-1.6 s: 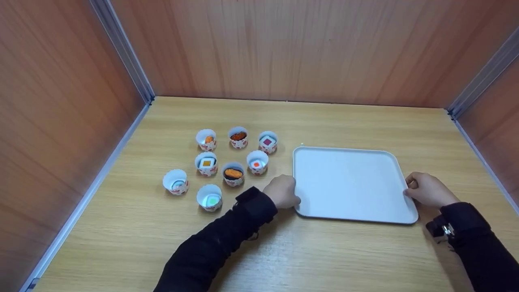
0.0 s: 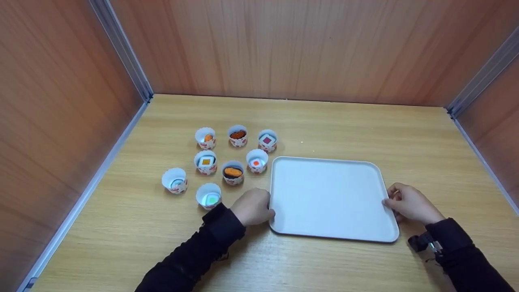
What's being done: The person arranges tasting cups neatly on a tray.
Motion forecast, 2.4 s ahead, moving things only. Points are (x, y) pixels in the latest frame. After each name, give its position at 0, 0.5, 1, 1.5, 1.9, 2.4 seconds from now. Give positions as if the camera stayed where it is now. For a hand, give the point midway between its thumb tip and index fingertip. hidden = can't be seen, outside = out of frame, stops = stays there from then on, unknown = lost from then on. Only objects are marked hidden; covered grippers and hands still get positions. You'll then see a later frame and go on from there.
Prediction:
left hand: (264, 213) (261, 189) (225, 186) (220, 190) (217, 196) unknown

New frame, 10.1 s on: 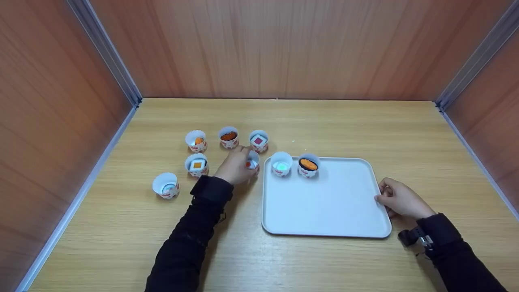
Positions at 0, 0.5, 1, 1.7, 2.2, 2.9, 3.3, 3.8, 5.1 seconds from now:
paper cup with red-dot sushi: (251, 162) (249, 163) (266, 163) (297, 179) (294, 178) (293, 177) (296, 178) (313, 167) (333, 165)
left hand: (252, 158) (251, 160) (269, 160) (301, 176) (297, 177) (293, 175) (296, 176) (287, 164) (261, 187)
right hand: (373, 197) (374, 197) (374, 197) (373, 190) (343, 164) (295, 173) (291, 176) (307, 166) (328, 165)

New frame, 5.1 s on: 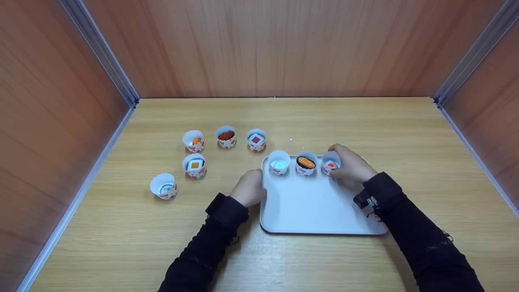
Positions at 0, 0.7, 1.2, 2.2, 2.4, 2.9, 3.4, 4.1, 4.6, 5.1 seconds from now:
paper cup with pale sushi roll: (164, 186) (164, 186) (164, 186) (164, 186) (164, 186) (164, 186) (167, 185) (227, 166) (277, 172) (283, 182)
left hand: (259, 186) (260, 185) (259, 185) (236, 161) (206, 159) (165, 176) (166, 182) (227, 163) (278, 169) (286, 181)
right hand: (326, 163) (333, 160) (365, 177) (370, 185) (369, 185) (369, 185) (369, 185) (370, 185) (368, 184) (351, 160)

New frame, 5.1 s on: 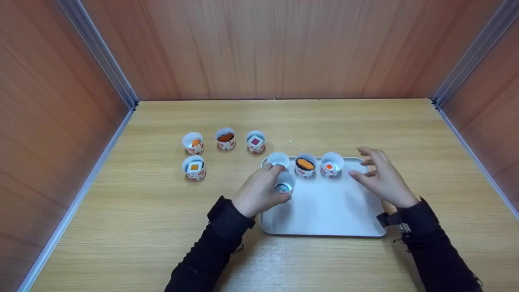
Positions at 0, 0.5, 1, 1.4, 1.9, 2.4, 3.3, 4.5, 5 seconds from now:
paper cup with pale sushi roll: (282, 184) (284, 184) (289, 185) (293, 184) (328, 171) (362, 160) (358, 164) stops
left hand: (285, 183) (287, 182) (290, 184) (293, 181) (276, 173) (262, 185) stops
right hand: (350, 161) (297, 174) (285, 184) (287, 183) (320, 171) (354, 159) (353, 163) (367, 184) (369, 188)

